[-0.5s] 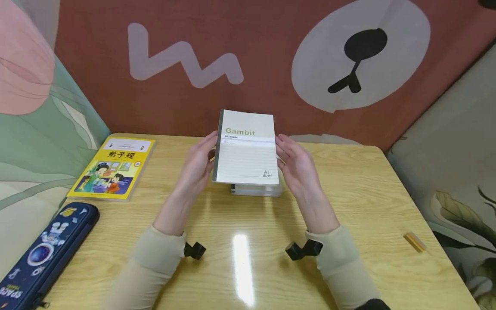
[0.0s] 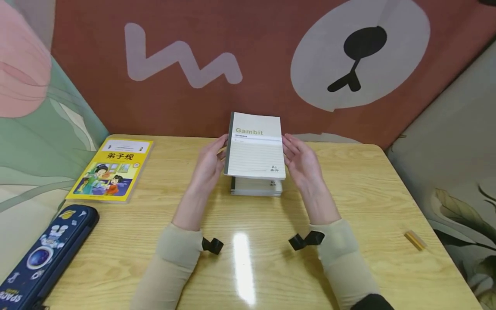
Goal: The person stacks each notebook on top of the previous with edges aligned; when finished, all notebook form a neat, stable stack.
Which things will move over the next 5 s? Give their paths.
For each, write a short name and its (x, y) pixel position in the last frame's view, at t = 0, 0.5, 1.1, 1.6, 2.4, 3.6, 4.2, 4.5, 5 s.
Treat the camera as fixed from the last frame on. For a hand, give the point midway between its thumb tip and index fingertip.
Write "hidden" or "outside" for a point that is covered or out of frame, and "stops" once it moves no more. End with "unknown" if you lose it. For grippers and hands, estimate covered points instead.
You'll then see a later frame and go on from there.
white Gambit notebook: (256, 145) (258, 148) (259, 154) (258, 157) (257, 158) stops
left hand: (229, 136) (234, 141) (233, 148) (233, 151) stops
right hand: (291, 135) (291, 139) (290, 144) (289, 147) (286, 149) stops

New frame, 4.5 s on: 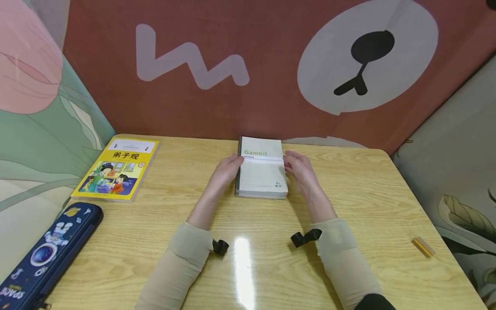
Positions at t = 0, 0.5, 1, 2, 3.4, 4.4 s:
right hand: (288, 154) (288, 154) (288, 154) (288, 154) (322, 150) (332, 153)

